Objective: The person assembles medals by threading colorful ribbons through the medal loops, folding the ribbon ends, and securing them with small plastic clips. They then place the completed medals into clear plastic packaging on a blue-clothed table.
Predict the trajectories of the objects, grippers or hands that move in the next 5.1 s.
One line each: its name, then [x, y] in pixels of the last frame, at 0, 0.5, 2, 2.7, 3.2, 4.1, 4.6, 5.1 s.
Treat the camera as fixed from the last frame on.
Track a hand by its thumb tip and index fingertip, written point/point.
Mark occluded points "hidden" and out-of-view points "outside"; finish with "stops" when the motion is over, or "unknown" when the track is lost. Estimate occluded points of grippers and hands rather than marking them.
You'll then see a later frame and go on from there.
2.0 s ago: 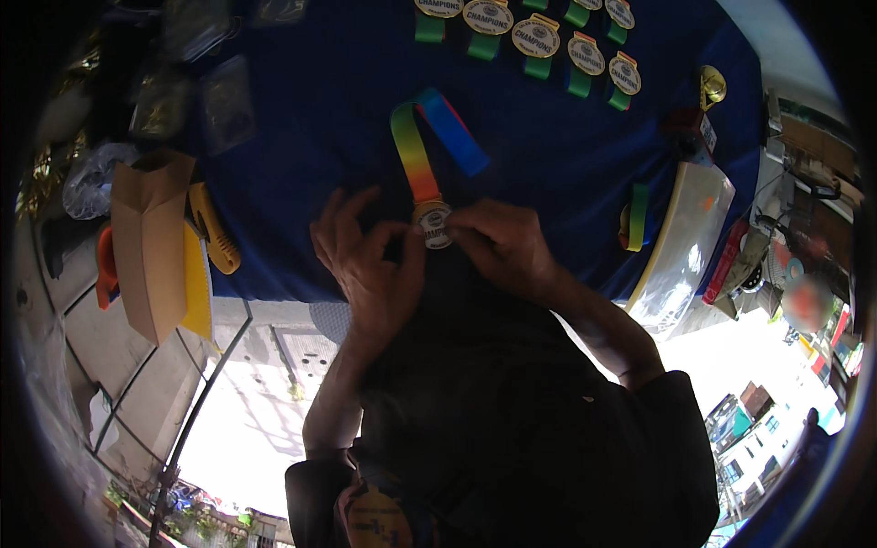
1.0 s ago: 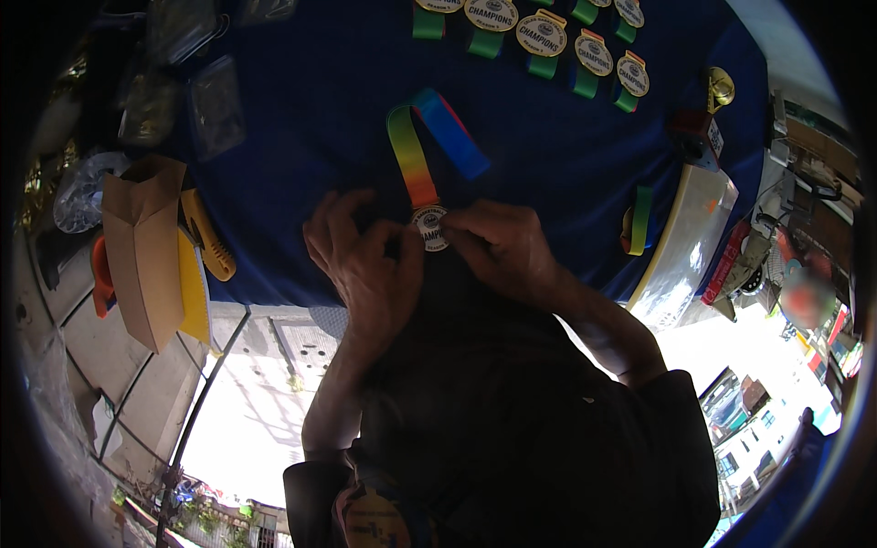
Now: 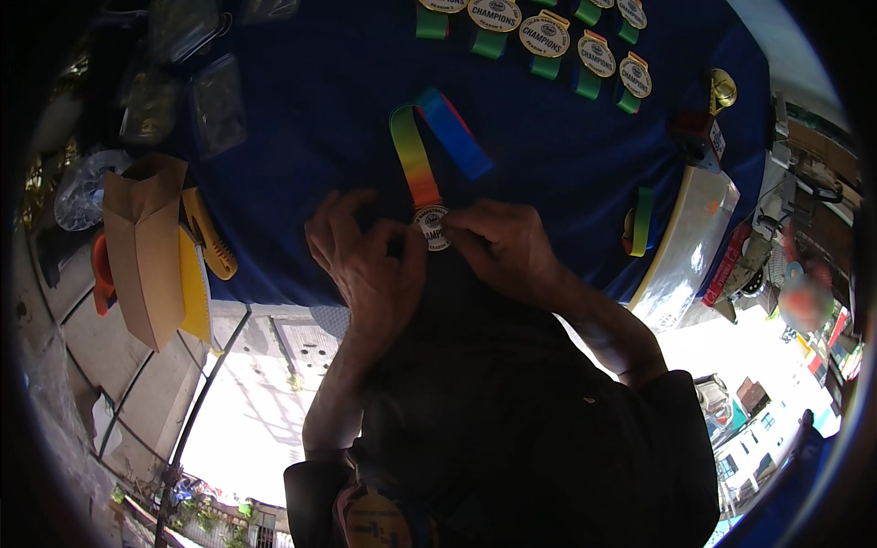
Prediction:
gold medal with rainbow ribbon: [433, 226] [433, 226] [460, 221] [449, 211] [451, 211] [469, 217] stops
left hand: [413, 234]/[401, 240] [411, 234]/[397, 236] [429, 238]/[436, 204] [444, 234]/[445, 193] [435, 223]/[445, 192] [441, 220]/[452, 192] [446, 220]/[450, 194] [438, 218]/[449, 193]
right hand: [453, 228]/[447, 218] [454, 229]/[447, 218] [490, 204]/[481, 191] [472, 224]/[456, 221] [475, 221]/[464, 222] [487, 219]/[477, 217] stops

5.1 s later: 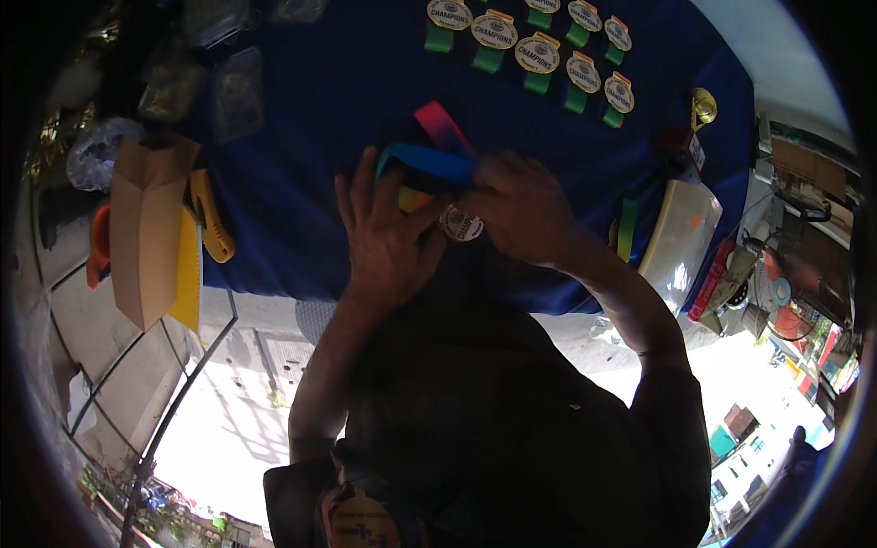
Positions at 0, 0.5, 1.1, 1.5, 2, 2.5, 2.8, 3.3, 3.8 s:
white sticker backing paper: hidden hidden hidden hidden [464, 217] [485, 238] [520, 204] hidden hidden
left hand: [432, 223]/[444, 198] [434, 223]/[445, 196] [450, 236]/[441, 198] [462, 241]/[445, 198] [446, 226]/[438, 198] [448, 222]/[438, 198] [446, 236]/[447, 199] stops
right hand: [478, 224]/[468, 219] [480, 225]/[463, 220] [503, 213]/[498, 201] [489, 237]/[488, 215] [489, 235]/[477, 219] [508, 234]/[496, 228] [528, 221]/[510, 204] [477, 242]/[465, 223] [490, 238]/[473, 222]

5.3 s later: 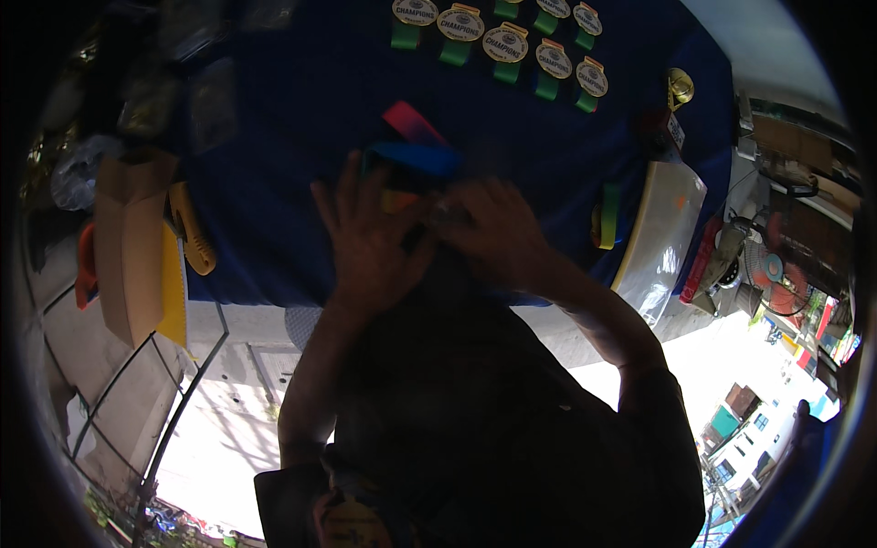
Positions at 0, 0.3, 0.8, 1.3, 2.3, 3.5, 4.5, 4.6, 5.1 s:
gold medal with rainbow ribbon: [438, 208] [438, 210] [441, 219] [445, 216] [454, 215] [414, 199] [379, 182] [377, 186] [395, 255]
white sticker backing paper: hidden hidden hidden [469, 231] [238, 131] [180, 135] stops
left hand: [424, 232]/[428, 195] [430, 227]/[431, 192] [417, 220]/[429, 192] [415, 214]/[432, 186] [455, 228]/[442, 168] [412, 251]/[421, 239] [388, 222]/[363, 174] [357, 201]/[322, 164] [388, 274]/[370, 248]
right hand: [462, 229]/[448, 218] [468, 230]/[442, 225] [459, 214]/[441, 208] [476, 217]/[456, 208] [247, 138]/[249, 127] [414, 171]/[375, 109] [410, 184]/[356, 113] [411, 188]/[363, 103] [430, 280]/[372, 200]

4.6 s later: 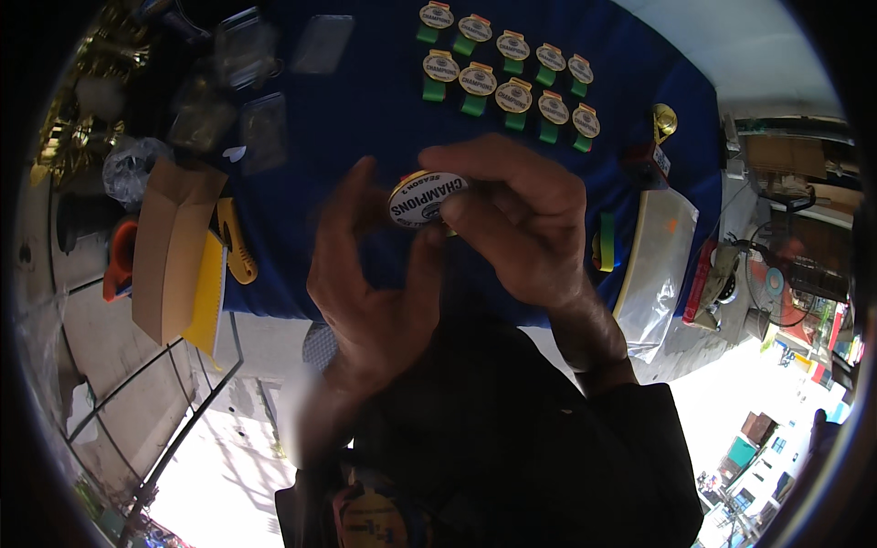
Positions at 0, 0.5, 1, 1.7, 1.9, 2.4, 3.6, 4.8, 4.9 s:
gold medal with rainbow ribbon: [426, 200] [440, 248] [441, 232] [251, 182] [237, 189] [119, 291] hidden [143, 472] [138, 469]
left hand: [408, 212]/[385, 182] [433, 266]/[418, 247] [423, 199]/[422, 213] [220, 195]/[197, 154] [213, 206]/[188, 166] [135, 281]/[114, 260] [342, 384]/[375, 195] unknown
right hand: [450, 203]/[420, 138] [465, 269]/[432, 200] [444, 195]/[430, 167] [565, 250]/[535, 238] [633, 235]/[603, 233] [651, 239]/[635, 209] unknown

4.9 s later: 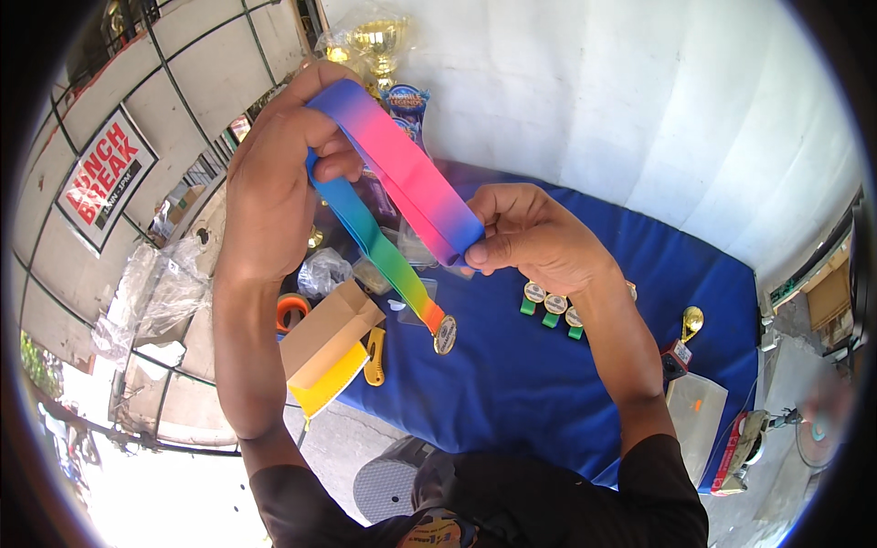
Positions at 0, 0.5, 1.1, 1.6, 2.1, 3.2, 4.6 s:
gold medal with rainbow ribbon: [444, 334] [410, 287] [515, 321] [515, 317] [481, 332] [543, 322] [516, 305]
left hand: [324, 117]/[357, 112] [378, 57]/[440, 66] [361, 30]/[445, 5] [317, 54]/[412, 46] [211, 132]/[278, 117] [436, 233]/[436, 222] [489, 251]/[515, 195]
right hand: [472, 262]/[462, 235] [472, 274]/[477, 248] [507, 299]/[500, 282] [500, 294]/[489, 258] [513, 301]/[496, 219] [533, 306]/[519, 217] [519, 264]/[503, 268]

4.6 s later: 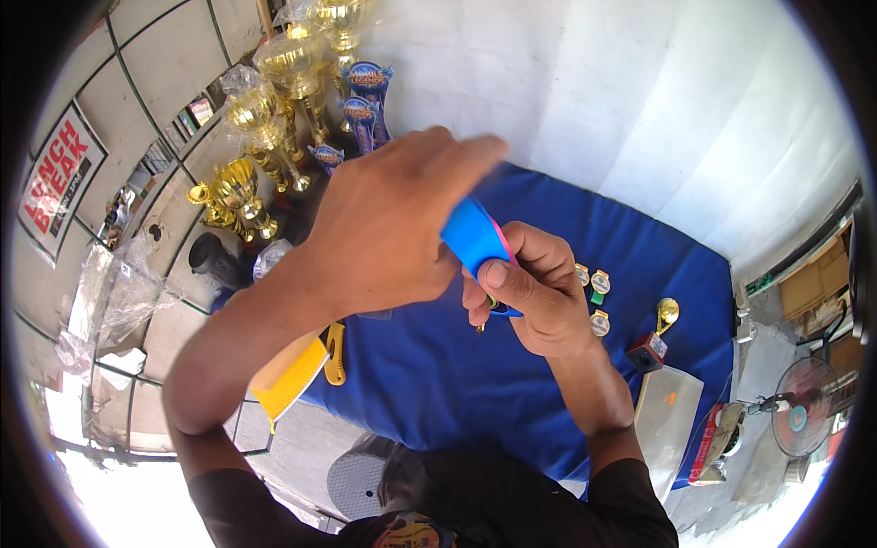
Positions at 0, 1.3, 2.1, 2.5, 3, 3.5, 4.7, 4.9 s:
gold medal with rainbow ribbon: [482, 312] [481, 321] [491, 333] [498, 321] [503, 306] [546, 217] [472, 276] [472, 283]
left hand: [451, 247]/[482, 184] [461, 294]/[480, 254] [463, 313]/[490, 284] [474, 281]/[502, 185] [479, 294]/[496, 283] [523, 237]/[536, 222] [472, 291]/[460, 282] [471, 301]/[463, 291]
right hand: [487, 267]/[467, 270] [467, 292]/[470, 266] [491, 317]/[496, 270] [493, 309]/[513, 268] [505, 283]/[491, 256] [551, 222]/[542, 198] [480, 265]/[471, 260] [479, 272]/[471, 267]

